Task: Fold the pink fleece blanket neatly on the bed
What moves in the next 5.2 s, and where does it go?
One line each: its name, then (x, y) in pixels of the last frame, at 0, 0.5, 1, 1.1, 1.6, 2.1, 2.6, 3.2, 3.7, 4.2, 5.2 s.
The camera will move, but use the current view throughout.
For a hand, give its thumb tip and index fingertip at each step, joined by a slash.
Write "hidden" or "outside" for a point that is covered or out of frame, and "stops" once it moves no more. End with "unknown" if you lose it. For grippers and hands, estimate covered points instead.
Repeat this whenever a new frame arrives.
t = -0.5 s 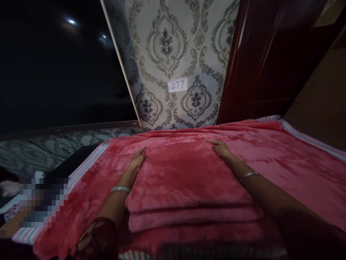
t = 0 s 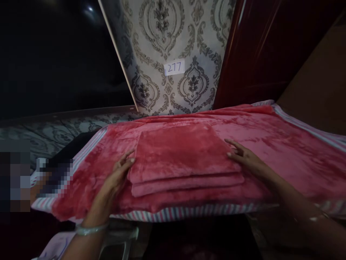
left hand: (137, 160)/(134, 149) (138, 167)/(139, 156) (131, 172)/(130, 162) (142, 162)/(142, 152) (168, 134)/(162, 128) (158, 138)/(152, 134) (149, 138)/(145, 137) (155, 133)/(153, 129) (176, 138)/(175, 133) (173, 139)/(168, 133) (182, 162)/(179, 150)
right hand: (225, 152)/(223, 140) (237, 151)/(233, 134) (241, 162)/(237, 146) (233, 154)/(229, 138) (182, 131)/(184, 125) (192, 132)/(191, 129) (197, 132)/(198, 129) (196, 128)/(196, 124) (179, 138)/(177, 133) (185, 136)/(184, 131) (189, 154)/(185, 145)

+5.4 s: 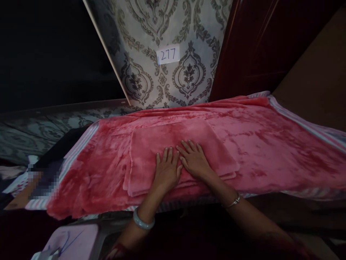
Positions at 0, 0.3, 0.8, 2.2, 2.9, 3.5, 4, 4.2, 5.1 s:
left hand: (180, 166)/(178, 153) (181, 166)/(178, 152) (159, 184)/(159, 168) (177, 186)/(182, 171) (171, 158)/(173, 142) (174, 143)/(171, 134) (174, 145)/(171, 135) (174, 153)/(173, 142) (159, 174)/(163, 167)
right hand: (181, 158)/(176, 148) (181, 157)/(176, 147) (204, 176)/(198, 163) (191, 177)/(184, 164) (188, 151)/(183, 140) (178, 141)/(175, 134) (180, 145)/(178, 137) (186, 152)/(182, 143) (218, 169)/(208, 163)

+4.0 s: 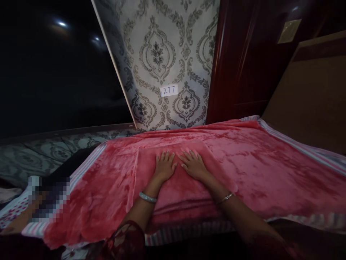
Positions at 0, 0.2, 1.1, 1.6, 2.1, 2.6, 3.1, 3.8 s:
left hand: (175, 164)/(173, 154) (176, 172)/(175, 161) (161, 193)/(166, 186) (158, 155)/(153, 149) (159, 157)/(154, 151) (157, 173)/(154, 163) (142, 198)/(139, 184) (141, 183)/(136, 175)
right hand: (182, 165)/(179, 156) (188, 171)/(183, 163) (218, 188)/(209, 183) (190, 147)/(191, 141) (191, 149)/(191, 144) (203, 166)/(200, 157) (225, 190)/(220, 176) (222, 175)/(216, 168)

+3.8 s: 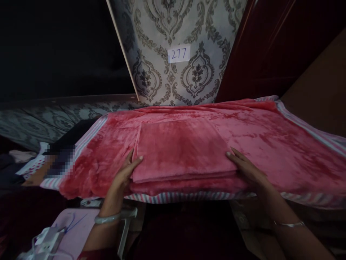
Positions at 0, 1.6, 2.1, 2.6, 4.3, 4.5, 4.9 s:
folded pink fleece blanket: (182, 149) (177, 136) (176, 137) (177, 138) stops
left hand: (143, 154)/(137, 147) (144, 135)/(140, 130) (142, 140)/(139, 134) (141, 141)/(142, 136) (138, 155)/(136, 155) (131, 153)/(131, 157) (133, 155)/(131, 153)
right hand: (225, 152)/(219, 146) (213, 133)/(207, 128) (211, 137)/(206, 125) (212, 138)/(211, 126) (213, 141)/(210, 131) stops

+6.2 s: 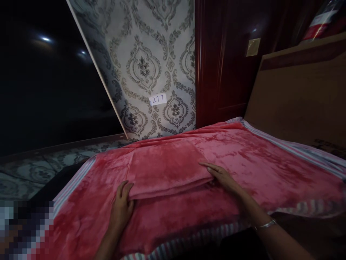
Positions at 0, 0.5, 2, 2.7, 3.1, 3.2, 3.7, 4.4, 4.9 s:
folded pink fleece blanket: (168, 169) (166, 169) (180, 189) stops
left hand: (129, 197)/(133, 183) (127, 196)/(132, 183) (149, 159)/(148, 161) (143, 160)/(146, 165) (161, 159)/(156, 154) (171, 164)/(166, 155) (172, 169)/(167, 160) (151, 164)/(146, 162) (174, 181)/(168, 167)
right hand: (207, 167)/(200, 161) (207, 178)/(199, 165) (198, 150)/(200, 150) (204, 151)/(204, 152) (193, 152)/(192, 145) (185, 157)/(183, 149) (182, 163)/(181, 155) (196, 154)/(197, 149) (186, 176)/(184, 163)

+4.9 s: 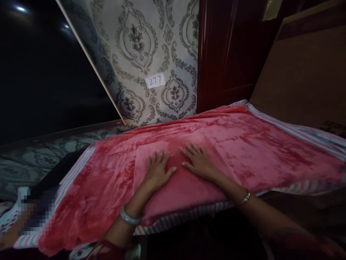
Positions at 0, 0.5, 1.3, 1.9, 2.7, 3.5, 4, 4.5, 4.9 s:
folded pink fleece blanket: (180, 174) (180, 174) (180, 174) (180, 174) (180, 174) (181, 176) (176, 163) stops
left hand: (172, 166)/(167, 153) (179, 175)/(174, 160) (145, 185)/(145, 171) (186, 194)/(183, 174) (145, 182)/(140, 171) (140, 163)/(135, 158) (137, 152)/(129, 142) (142, 147)/(136, 141) (169, 144)/(166, 137)
right hand: (184, 161)/(182, 148) (183, 167)/(181, 155) (217, 169)/(214, 158) (189, 187)/(184, 173) (220, 167)/(219, 156) (215, 147)/(214, 143) (208, 137)/(208, 126) (204, 138)/(204, 131) (176, 141)/(176, 134)

